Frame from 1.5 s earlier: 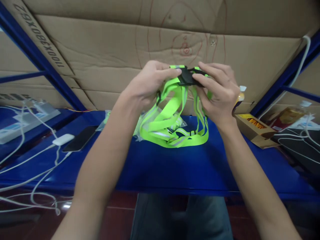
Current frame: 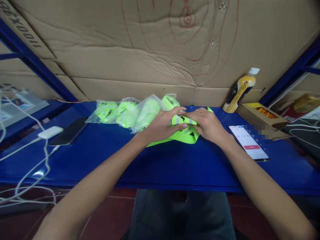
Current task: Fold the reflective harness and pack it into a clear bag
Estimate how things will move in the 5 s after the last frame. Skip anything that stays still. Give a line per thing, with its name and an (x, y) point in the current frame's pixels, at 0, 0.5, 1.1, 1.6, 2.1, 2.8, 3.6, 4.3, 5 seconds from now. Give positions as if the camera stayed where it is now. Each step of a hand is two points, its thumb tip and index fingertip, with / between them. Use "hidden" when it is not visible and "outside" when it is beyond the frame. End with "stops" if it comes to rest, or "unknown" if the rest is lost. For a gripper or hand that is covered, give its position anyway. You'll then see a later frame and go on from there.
neon green reflective harness: (181, 130) (175, 126) (176, 127) (178, 125) (184, 121) (181, 128) (184, 120) (185, 121) (175, 96)
left hand: (190, 124)/(187, 112) (183, 120)/(179, 114) (187, 126)/(180, 114) (175, 103)/(170, 104) (148, 88)/(146, 88) (184, 114)/(175, 126) (177, 119)/(184, 116) (183, 117)/(164, 107) (162, 89)/(151, 88)
right hand: (190, 122)/(183, 120) (181, 126)/(178, 105) (182, 129)/(186, 126) (184, 122)/(190, 121) (190, 119)/(194, 117) (190, 120)/(180, 119) (186, 124)/(183, 107) (207, 108)/(197, 105) (193, 110)/(186, 107)

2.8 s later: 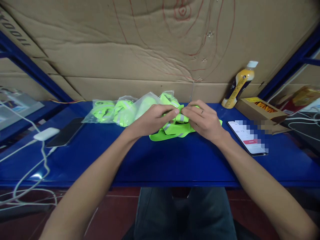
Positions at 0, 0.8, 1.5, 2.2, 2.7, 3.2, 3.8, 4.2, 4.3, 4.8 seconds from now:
neon green reflective harness: (179, 125) (181, 117) (182, 117) (171, 92) (180, 119) (180, 119) (181, 123) (178, 120) (178, 120) (180, 119)
left hand: (181, 110)/(173, 123) (174, 116)/(181, 112) (179, 113)/(160, 103) (156, 84)/(145, 83) (183, 114)/(171, 107) (187, 116)/(174, 108) (187, 121)/(174, 111) (186, 116)/(171, 109) (185, 115)/(171, 108) (180, 114)/(167, 107)
right hand: (188, 116)/(177, 115) (184, 120)/(180, 103) (204, 102)/(193, 100) (190, 105)/(183, 103) (182, 122)/(182, 104) (186, 113)/(186, 99) (198, 103)/(198, 108) (187, 110)/(189, 108) (184, 113)/(185, 105) (195, 105)/(188, 102)

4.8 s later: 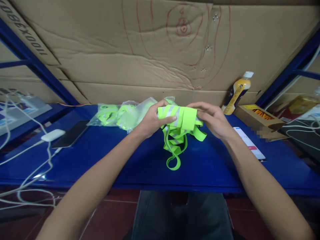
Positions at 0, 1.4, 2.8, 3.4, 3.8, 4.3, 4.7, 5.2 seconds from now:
neon green reflective harness: (180, 125) (180, 133) (186, 124) (175, 126) (182, 130) (181, 125) (177, 124) (183, 126)
left hand: (180, 120)/(168, 113) (181, 125)/(174, 117) (184, 115)/(184, 115) (183, 126)/(177, 111) (185, 130)/(188, 110) (181, 114)/(177, 127) (181, 121)/(176, 121) (186, 131)/(180, 126)
right hand: (194, 112)/(188, 109) (188, 116)/(188, 119) (192, 121)/(178, 111) (182, 124)/(176, 107) (182, 135)/(178, 122) (195, 119)/(182, 115) (183, 129)/(174, 116) (184, 136)/(185, 125)

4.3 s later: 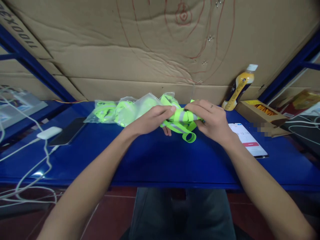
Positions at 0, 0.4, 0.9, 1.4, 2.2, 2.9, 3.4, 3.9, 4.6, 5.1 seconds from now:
neon green reflective harness: (182, 121) (178, 120) (184, 122) (181, 117) (178, 127) (186, 125) (183, 122) (176, 119) (175, 115) (181, 121)
left hand: (182, 109)/(177, 123) (182, 117)/(176, 117) (186, 127)/(180, 122) (184, 116)/(180, 116) (180, 136)/(185, 119) (183, 133)/(181, 121) (182, 130)/(182, 110) (182, 113)/(178, 118) (176, 106)/(172, 106) (184, 113)/(184, 112)
right hand: (196, 115)/(182, 110) (183, 125)/(174, 111) (185, 132)/(185, 121) (191, 118)/(178, 116) (180, 138)/(171, 116) (183, 139)/(178, 118) (190, 127)/(189, 126) (192, 122)/(177, 112) (183, 111)/(179, 103) (182, 111)/(178, 114)

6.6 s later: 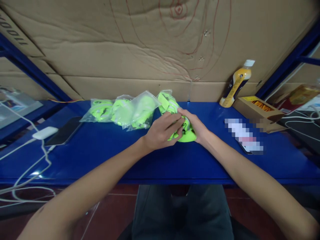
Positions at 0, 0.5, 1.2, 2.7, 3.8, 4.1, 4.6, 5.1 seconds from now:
neon green reflective harness: (184, 129) (181, 123) (174, 119) (170, 115) (187, 107) (180, 116) (175, 119) (189, 109)
left hand: (179, 129)/(185, 124) (184, 118)/(185, 109) (172, 101)/(164, 112) (178, 105)/(167, 108) (181, 109)/(174, 91) (173, 100)/(182, 109) (172, 95)/(179, 113) (170, 99)/(173, 102)
right hand: (177, 108)/(176, 115) (181, 106)/(184, 113) (178, 107)/(184, 100) (181, 105)/(176, 101) (186, 102)/(191, 99) (178, 111)/(178, 106) (173, 112)/(175, 107) (191, 98)/(193, 97)

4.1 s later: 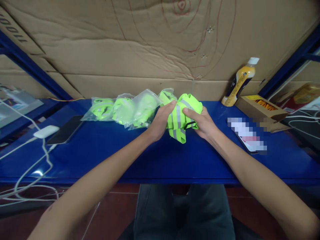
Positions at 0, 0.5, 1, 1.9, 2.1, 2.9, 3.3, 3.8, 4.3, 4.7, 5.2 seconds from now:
neon green reflective harness: (183, 115) (178, 118) (192, 108) (182, 112) (182, 113) (182, 115) (191, 108) (200, 103) (199, 103) (192, 108) (192, 109)
clear plastic bag: (143, 107) (143, 107) (143, 107) (143, 107) (143, 107) (143, 107) (146, 107) (152, 101) (159, 107) (160, 110) (161, 114)
left hand: (176, 98)/(185, 108) (176, 93)/(182, 111) (172, 97)/(176, 101) (181, 107)/(180, 107) unknown
right hand: (181, 110)/(181, 105) (176, 111)/(178, 106) (194, 96)/(196, 95) (179, 109)/(185, 105) (179, 108)/(183, 102) (176, 111)/(178, 105) (189, 102)/(191, 99) (202, 95)/(197, 94) (197, 96)/(196, 94) (186, 104)/(189, 96) (189, 99)/(189, 104)

